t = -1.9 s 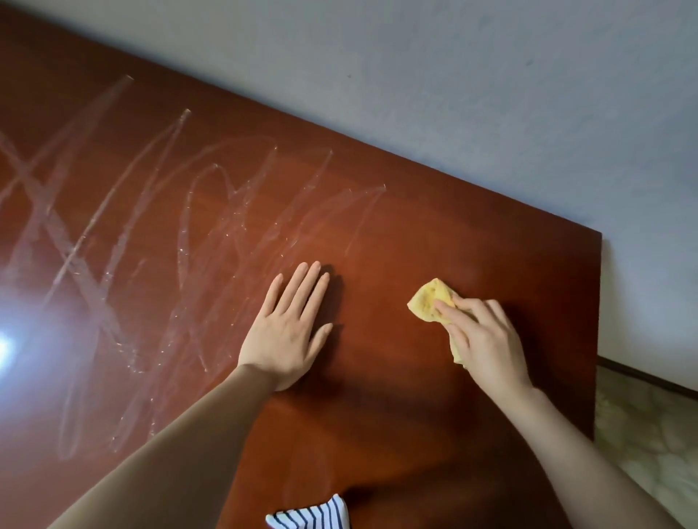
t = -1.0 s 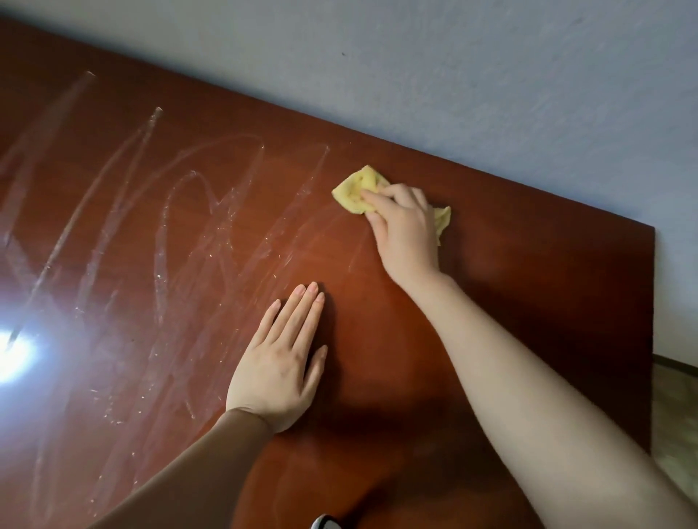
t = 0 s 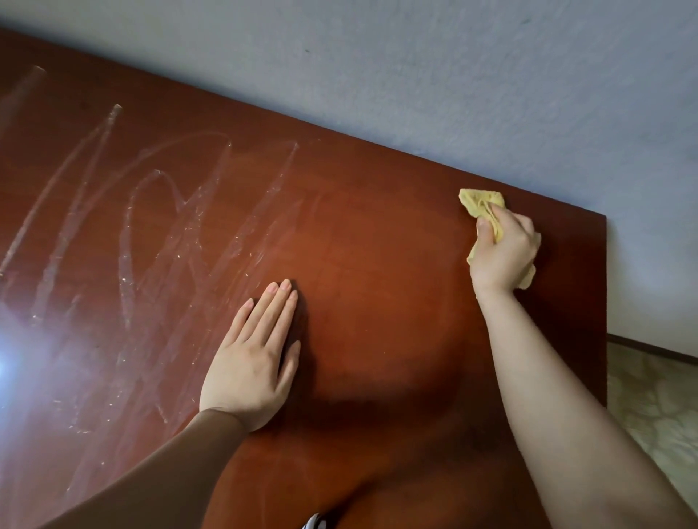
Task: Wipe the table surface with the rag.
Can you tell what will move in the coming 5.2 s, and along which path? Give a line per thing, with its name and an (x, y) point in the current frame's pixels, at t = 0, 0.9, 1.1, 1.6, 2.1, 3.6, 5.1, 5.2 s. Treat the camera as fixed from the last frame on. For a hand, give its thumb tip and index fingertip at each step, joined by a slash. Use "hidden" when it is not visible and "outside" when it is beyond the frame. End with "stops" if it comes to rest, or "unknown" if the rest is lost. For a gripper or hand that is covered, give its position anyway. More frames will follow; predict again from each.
yellow rag: (485, 209) (294, 243) (350, 273) (433, 190) (306, 127) (416, 155) (427, 170) (397, 175)
right hand: (486, 221)/(495, 203) (308, 263)/(298, 241) (359, 300)/(354, 272) (437, 203)/(441, 182) (319, 135)/(305, 120) (416, 167)/(414, 142) (428, 184)/(429, 162) (400, 193)/(397, 172)

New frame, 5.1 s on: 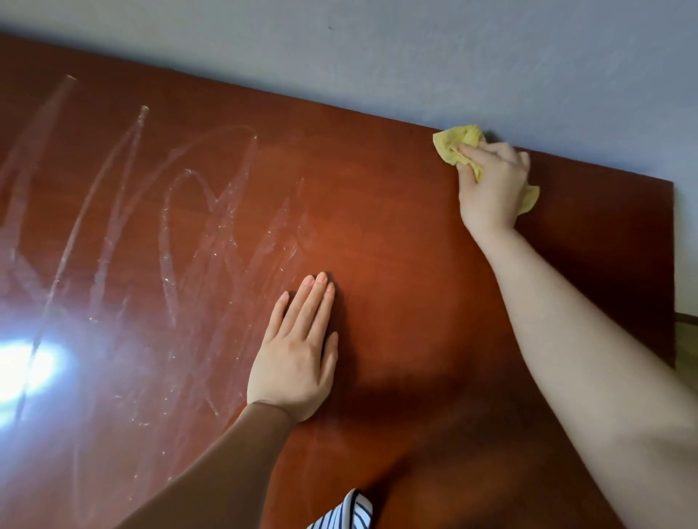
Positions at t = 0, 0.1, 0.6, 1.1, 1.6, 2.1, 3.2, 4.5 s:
yellow rag: (462, 147) (429, 155) (380, 281) (383, 391) (346, 224) (285, 235) (344, 181) (309, 500)
left hand: (336, 329)/(329, 283) (334, 328)/(327, 282) (343, 331)/(328, 277) (338, 371)/(308, 304) (317, 477)/(284, 400) (317, 483)/(275, 405) (316, 476)/(282, 386) outside/(250, 476)
right hand: (464, 162)/(464, 139) (434, 174)/(429, 152) (394, 310)/(383, 281) (402, 423)/(385, 397) (365, 236)/(347, 216) (304, 250)/(282, 231) (366, 194)/(355, 169) outside/(296, 500)

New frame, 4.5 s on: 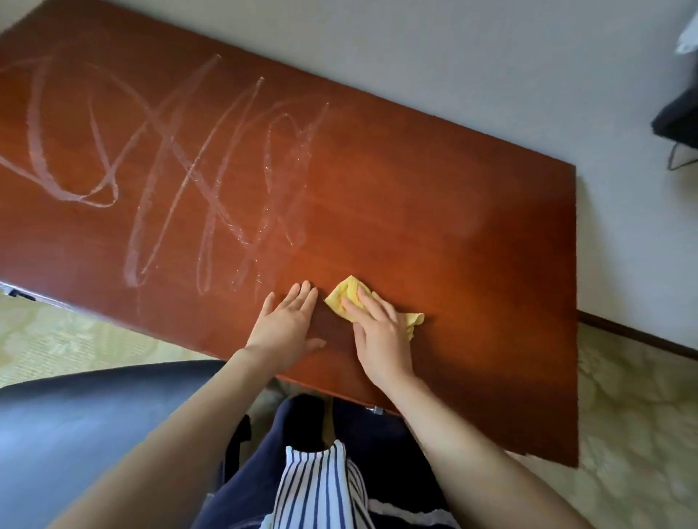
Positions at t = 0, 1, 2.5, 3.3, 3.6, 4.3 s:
yellow rag: (351, 299) (410, 227) (361, 268) (226, 315) (303, 376) (259, 320)
left hand: (328, 336)/(316, 278) (332, 354)/(311, 286) (254, 377)/(206, 323) (227, 372)/(205, 327) (221, 363)/(203, 326) (214, 370)/(201, 326)
right hand: (357, 322)/(343, 298) (418, 241)/(410, 225) (381, 277)/(362, 268) (246, 318)/(222, 313) (332, 374)/(304, 382) (283, 312)/(262, 319)

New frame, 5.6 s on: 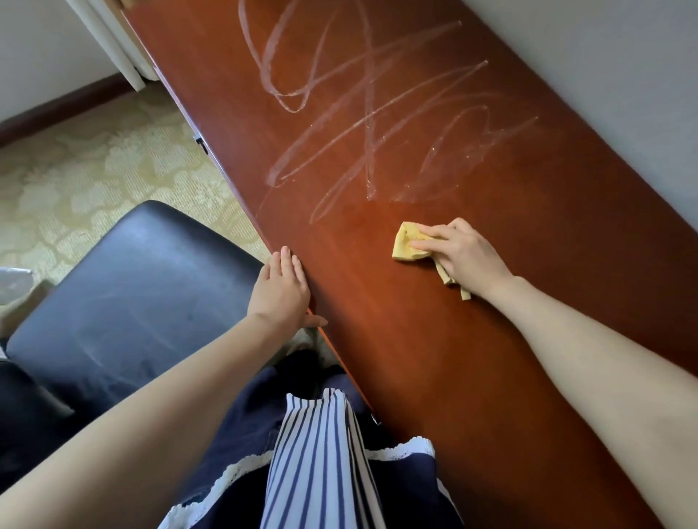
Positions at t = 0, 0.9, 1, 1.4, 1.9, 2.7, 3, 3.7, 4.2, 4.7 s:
yellow rag: (414, 242) (354, 288) (370, 300) (455, 251) (442, 165) (395, 265) (433, 269) (518, 172) (460, 110) (473, 174)
left hand: (324, 317)/(292, 249) (318, 285)/(295, 263) (332, 290)/(310, 244) (343, 313)/(352, 231) (342, 314)/(351, 232) (365, 270)/(351, 231) (394, 259)/(398, 207) (439, 198)/(441, 169) (438, 194)/(443, 167) (437, 191)/(443, 164)
right hand: (432, 253)/(414, 243) (375, 304)/(353, 294) (393, 319)/(372, 307) (470, 266)/(457, 249) (455, 179)/(444, 160) (409, 284)/(395, 263) (447, 291)/(436, 270) (531, 187)/(525, 168) (474, 120)/(462, 103) (487, 190)/(476, 174)

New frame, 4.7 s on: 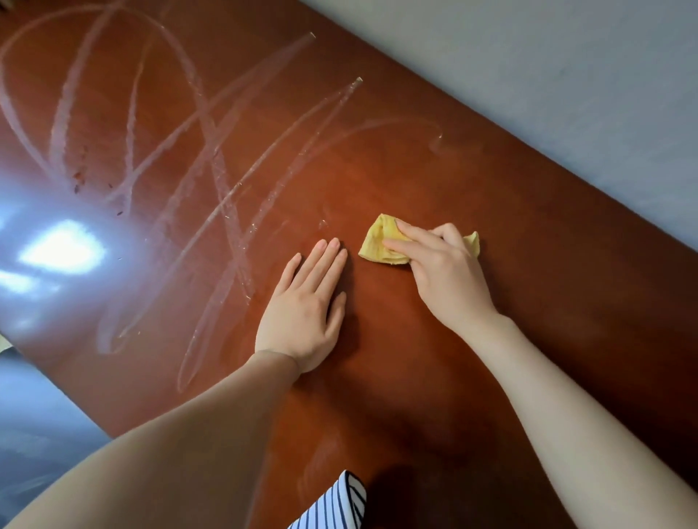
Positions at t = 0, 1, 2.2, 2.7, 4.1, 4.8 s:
yellow rag: (387, 240) (394, 139) (482, 126) (344, 145) (409, 104) (458, 247)
right hand: (411, 256)/(390, 238) (416, 151)/(393, 131) (499, 140)/(489, 116) (366, 151)/(340, 135) (429, 113)/(408, 96) (476, 268)/(462, 244)

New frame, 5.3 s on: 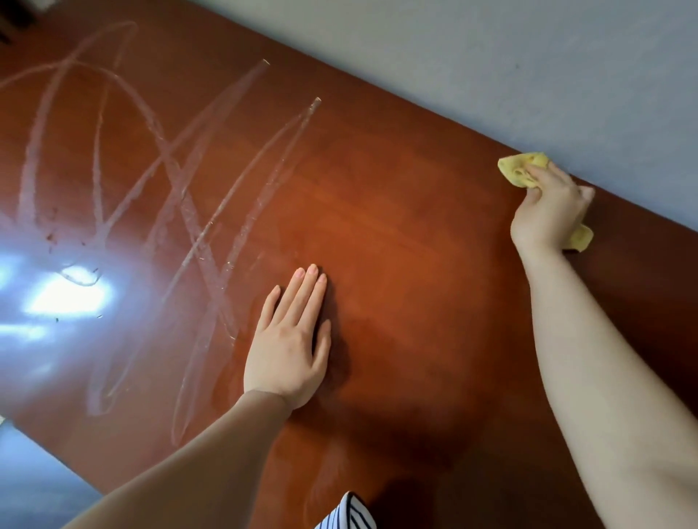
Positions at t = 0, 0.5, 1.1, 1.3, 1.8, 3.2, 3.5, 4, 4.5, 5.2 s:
yellow rag: (525, 170) (390, 188) (443, 306) (491, 253) (472, 169) (383, 246) (318, 259) (253, 478) outside (151, 511)
left hand: (327, 315)/(322, 271) (326, 313)/(320, 268) (326, 315)/(321, 270) (326, 316)/(322, 270) (326, 314)/(320, 269) (269, 416)/(277, 372) (233, 506)/(189, 441) outside/(126, 486) outside/(98, 515) outside
right hand: (544, 187)/(535, 161) (411, 203)/(389, 181) (470, 328)/(449, 303) (514, 276)/(498, 248) (482, 185)/(475, 159) (401, 254)/(389, 232) (330, 279)/(319, 249) (287, 482)/(244, 470) (279, 518)/outside (185, 507)/(140, 518)

